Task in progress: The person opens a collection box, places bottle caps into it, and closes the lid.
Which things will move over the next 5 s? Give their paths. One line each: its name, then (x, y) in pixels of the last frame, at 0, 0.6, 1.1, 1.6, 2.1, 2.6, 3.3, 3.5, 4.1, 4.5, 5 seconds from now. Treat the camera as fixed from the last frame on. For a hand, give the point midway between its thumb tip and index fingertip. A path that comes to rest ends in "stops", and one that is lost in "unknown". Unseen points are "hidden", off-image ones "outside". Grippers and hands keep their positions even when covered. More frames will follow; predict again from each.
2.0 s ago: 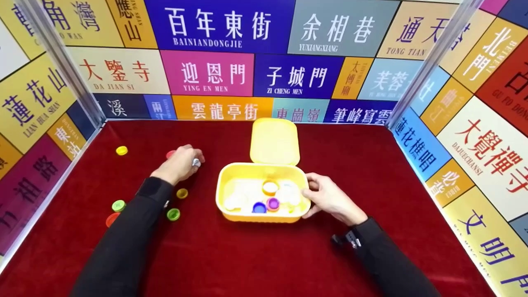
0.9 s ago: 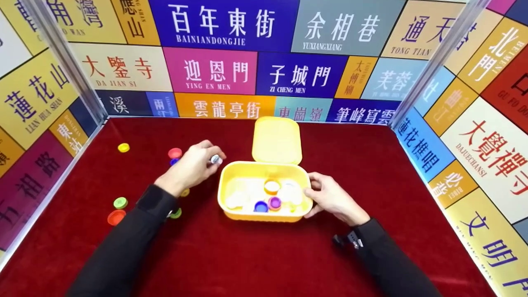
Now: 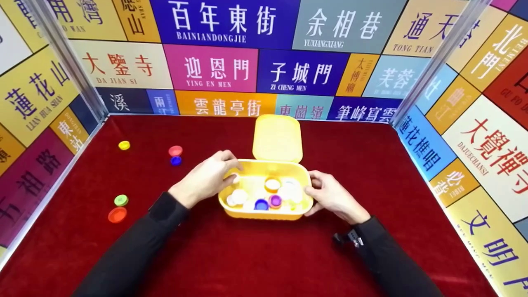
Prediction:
small blue bottle cap: (176, 161) (176, 161) (176, 161) (178, 162) (179, 163) (181, 162) (219, 162) (233, 170) (248, 182) stops
left hand: (244, 170) (245, 169) (233, 158) (203, 155) (188, 160) (189, 158) (232, 158) (244, 166) (257, 179) (255, 179) (255, 172)

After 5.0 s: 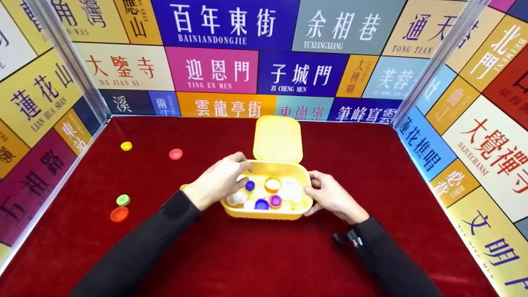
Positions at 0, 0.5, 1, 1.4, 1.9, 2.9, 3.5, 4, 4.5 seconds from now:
pinkish-red bottle cap: (176, 154) (176, 154) (176, 154) (176, 154) (177, 153) (176, 164) (214, 171) (248, 189) (255, 197)
left hand: (255, 172) (240, 157) (210, 148) (190, 148) (187, 152) (188, 160) (228, 168) (259, 187) (264, 188)

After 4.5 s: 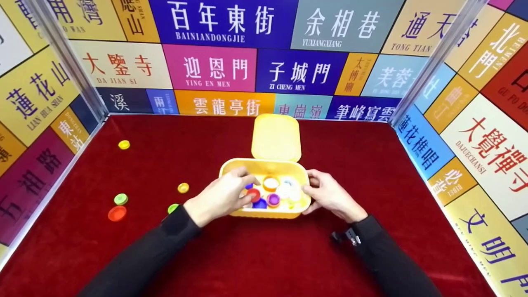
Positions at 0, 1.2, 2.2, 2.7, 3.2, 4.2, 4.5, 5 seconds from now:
bright yellow bottle cap: (124, 144) (124, 144) (124, 144) (124, 144) (126, 147) (163, 145) (200, 155) (241, 179)
left hand: (263, 187) (233, 165) (138, 143) (134, 140) (135, 149) (173, 143) (210, 154) (249, 178)

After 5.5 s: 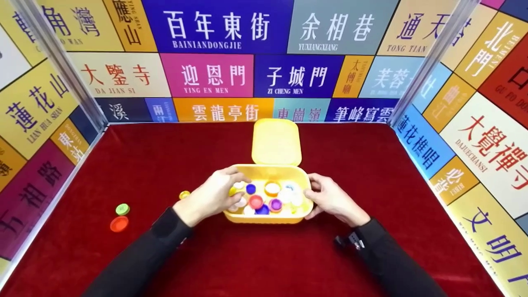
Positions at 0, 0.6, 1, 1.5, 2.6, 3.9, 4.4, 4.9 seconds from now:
golden yellow bottle cap: (184, 195) (184, 195) (184, 195) hidden (218, 179) (241, 199) stops
left hand: (252, 185) (237, 171) (213, 162) (202, 184) (230, 178) (244, 183) (225, 177) (193, 211)

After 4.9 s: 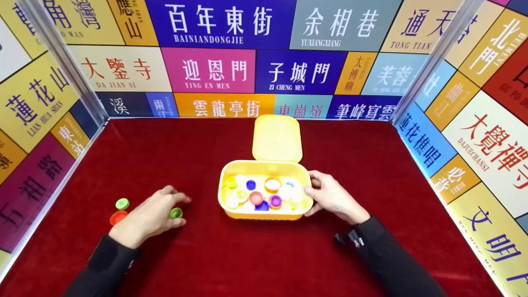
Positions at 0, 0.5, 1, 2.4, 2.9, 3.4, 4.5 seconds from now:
green bottle cap: (176, 213) (172, 211) (192, 187) hidden hidden (231, 192) (231, 192)
left hand: (194, 206) (184, 210) (206, 184) (246, 180) (244, 178) (228, 171) (139, 194)

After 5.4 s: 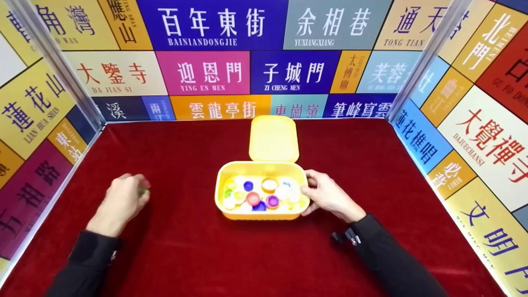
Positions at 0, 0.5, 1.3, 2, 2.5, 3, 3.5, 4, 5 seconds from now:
light green bottle cap: (143, 192) (195, 175) (240, 182) stops
large orange-red bottle cap: (116, 222) (116, 222) (116, 222) (116, 222) (116, 222) (116, 222) (116, 222) (122, 217) (133, 209)
left hand: (152, 188) (205, 171) (250, 179) (247, 179) (247, 177) (236, 176) (200, 180) (154, 201) (145, 203)

